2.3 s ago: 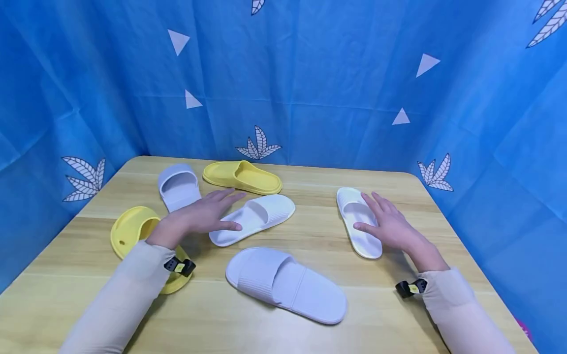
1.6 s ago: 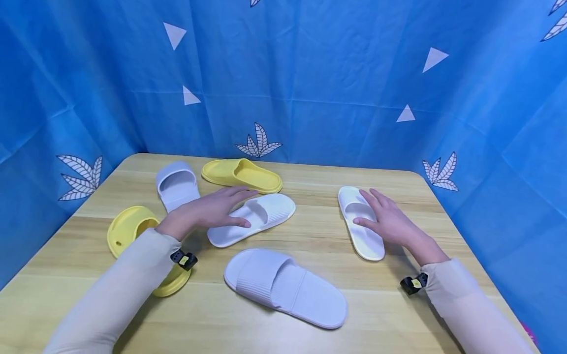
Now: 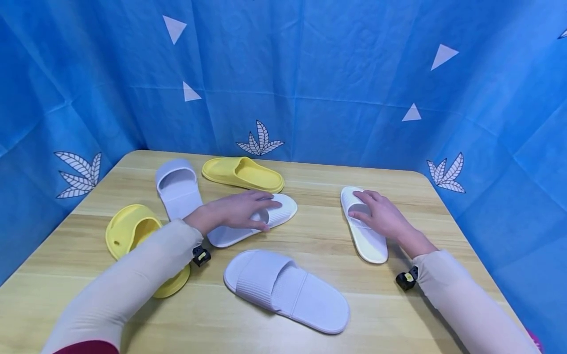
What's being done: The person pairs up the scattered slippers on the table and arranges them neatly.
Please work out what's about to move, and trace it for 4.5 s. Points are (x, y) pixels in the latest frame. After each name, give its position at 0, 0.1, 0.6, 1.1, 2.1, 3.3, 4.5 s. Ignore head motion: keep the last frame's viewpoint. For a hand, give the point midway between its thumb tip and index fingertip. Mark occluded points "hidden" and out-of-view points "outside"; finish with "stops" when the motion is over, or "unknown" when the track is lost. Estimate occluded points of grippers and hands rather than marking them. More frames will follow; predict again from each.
white slipper: (253, 219) (254, 219) (255, 220) (266, 221) (287, 216) (308, 212) (319, 214)
left hand: (271, 217) (272, 217) (274, 217) (285, 218) (309, 212) (330, 199) (333, 199)

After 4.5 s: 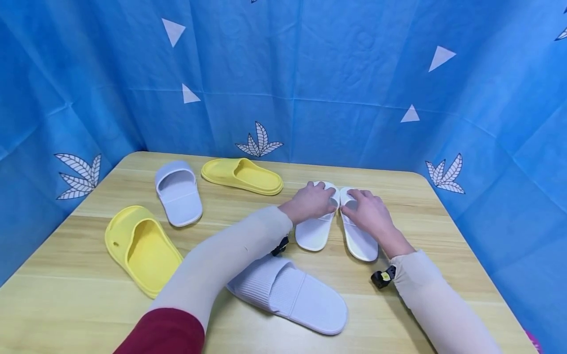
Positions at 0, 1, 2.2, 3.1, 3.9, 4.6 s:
white slipper: (317, 215) (321, 218) (329, 223) stops
white slipper: (358, 224) (362, 225) (369, 225) stops
left hand: (332, 200) (338, 206) (342, 209) (317, 200) (291, 197) (262, 200)
right hand: (343, 199) (347, 200) (352, 200) (348, 199) (343, 198) (321, 207)

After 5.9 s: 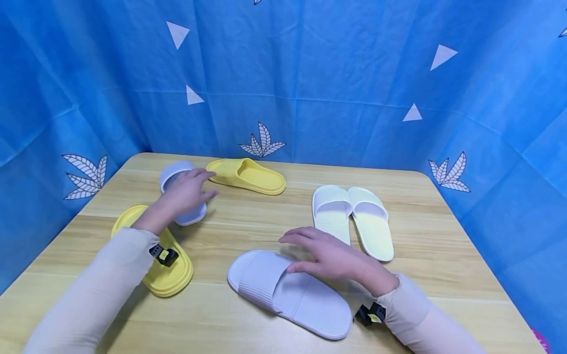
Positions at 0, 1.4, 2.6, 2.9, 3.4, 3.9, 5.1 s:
lavender ribbed slipper: (183, 193) (184, 194) (184, 196) (184, 196) (184, 198) (185, 200) (189, 208)
lavender ribbed slipper: (290, 293) (290, 293) (290, 293) (289, 293) (289, 293) (289, 290) (293, 274)
left hand: (211, 182) (191, 171) (191, 172) (192, 172) (191, 173) (192, 175) (196, 182)
right hand: (280, 256) (265, 296) (259, 296) (258, 296) (258, 296) (258, 293) (264, 262)

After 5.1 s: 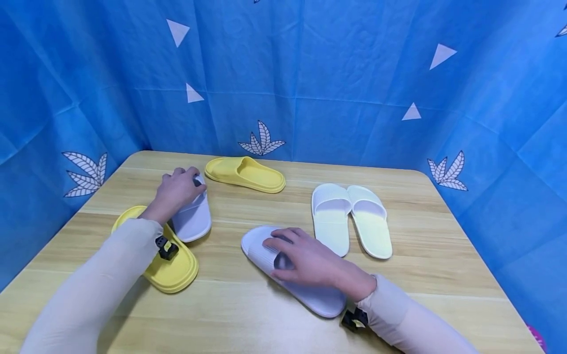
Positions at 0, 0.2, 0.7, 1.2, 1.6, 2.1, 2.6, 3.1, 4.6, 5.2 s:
lavender ribbed slipper: (189, 206) (191, 208) (195, 210) (201, 212) (206, 216) (212, 223) (215, 227) (221, 230) (227, 230) (238, 232)
lavender ribbed slipper: (292, 271) (292, 269) (293, 263) (294, 254) (295, 248) (294, 243) (292, 239) (289, 237) (291, 236) (294, 233)
left hand: (196, 180) (199, 181) (204, 182) (209, 184) (215, 188) (224, 196) (231, 200) (235, 202) (246, 202) (259, 206)
right hand: (264, 259) (264, 255) (264, 246) (268, 234) (269, 227) (270, 220) (269, 216) (268, 214) (267, 208) (273, 205)

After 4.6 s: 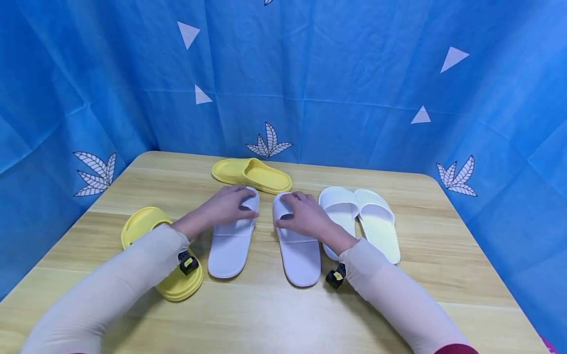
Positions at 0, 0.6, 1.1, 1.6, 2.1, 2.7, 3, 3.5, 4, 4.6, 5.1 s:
lavender ribbed slipper: (234, 232) (245, 234) (257, 235) (264, 236) (268, 236) (275, 238) stops
lavender ribbed slipper: (298, 239) (301, 236) (305, 235) (311, 235) (311, 235) (316, 238) stops
left hand: (253, 204) (266, 208) (277, 209) (285, 210) (286, 207) (292, 207) (291, 208) (276, 204) (252, 206) (217, 209) (193, 218)
right hand: (274, 210) (280, 208) (285, 206) (289, 206) (292, 205) (299, 205) (300, 206) (294, 206) (286, 210) (281, 207) (269, 198)

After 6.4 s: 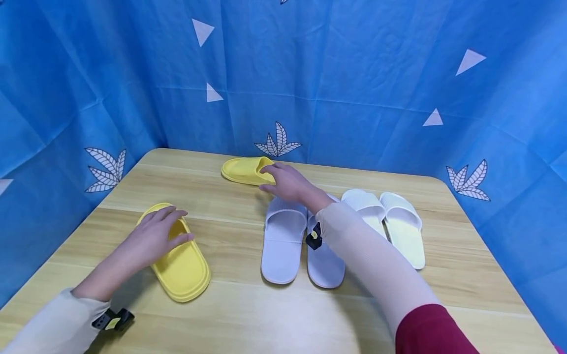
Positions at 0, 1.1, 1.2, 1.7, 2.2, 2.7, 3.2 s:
right hand: (256, 179) (244, 172) (243, 172) (243, 174) (245, 172) (244, 179) (242, 179)

